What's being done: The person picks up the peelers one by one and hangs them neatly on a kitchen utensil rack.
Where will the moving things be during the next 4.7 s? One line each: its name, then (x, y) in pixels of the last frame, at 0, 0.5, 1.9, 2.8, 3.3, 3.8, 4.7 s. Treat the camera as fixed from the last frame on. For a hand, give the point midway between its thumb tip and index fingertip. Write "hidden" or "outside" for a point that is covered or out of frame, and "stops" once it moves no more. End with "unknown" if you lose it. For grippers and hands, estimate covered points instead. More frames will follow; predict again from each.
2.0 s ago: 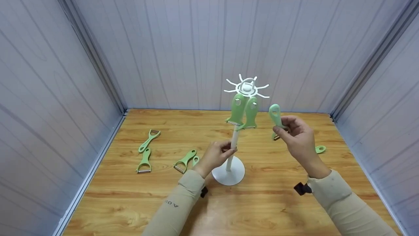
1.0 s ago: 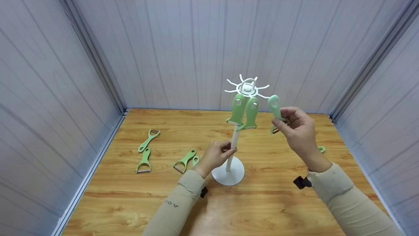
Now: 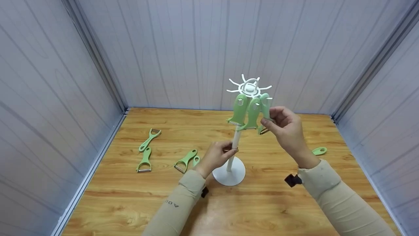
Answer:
pale mint green peeler: (265, 111) (261, 115) (258, 116) stops
right hand: (261, 116) (256, 122) (289, 122) (305, 129) (309, 137) (306, 145) (300, 151)

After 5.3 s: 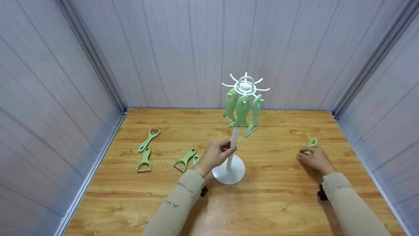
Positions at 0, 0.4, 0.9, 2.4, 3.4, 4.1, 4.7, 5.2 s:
green peeler: (310, 146) (306, 146) (304, 153) (300, 147) (296, 142) (293, 137) (290, 133) (286, 130)
right hand: (296, 151) (298, 155) (303, 154) (301, 145) (293, 140) (290, 134) (287, 130) (284, 128)

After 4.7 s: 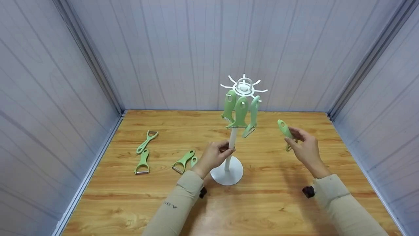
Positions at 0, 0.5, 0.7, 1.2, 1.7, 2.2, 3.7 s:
green peeler: (287, 133) (284, 130) (283, 128) (281, 126) (278, 122) (279, 116) (262, 103)
right hand: (284, 131) (281, 129) (280, 128) (278, 126) (276, 123) (276, 117) (261, 100)

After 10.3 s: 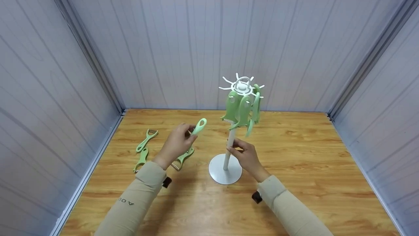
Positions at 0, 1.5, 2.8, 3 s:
pale mint green peeler: (196, 130) (200, 111) (218, 100) (221, 101)
left hand: (195, 131) (200, 111) (217, 100) (220, 101)

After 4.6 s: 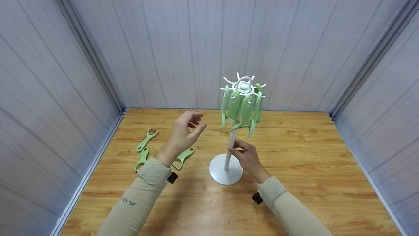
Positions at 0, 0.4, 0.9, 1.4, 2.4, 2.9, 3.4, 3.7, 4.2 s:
green peeler: (183, 157) (183, 157) (183, 157) (183, 157) (186, 154) (187, 153) (189, 149) (189, 146) (193, 143)
left hand: (202, 120) (197, 131) (192, 141) (190, 148) (187, 150) (187, 157) (190, 148) (191, 146) (193, 141)

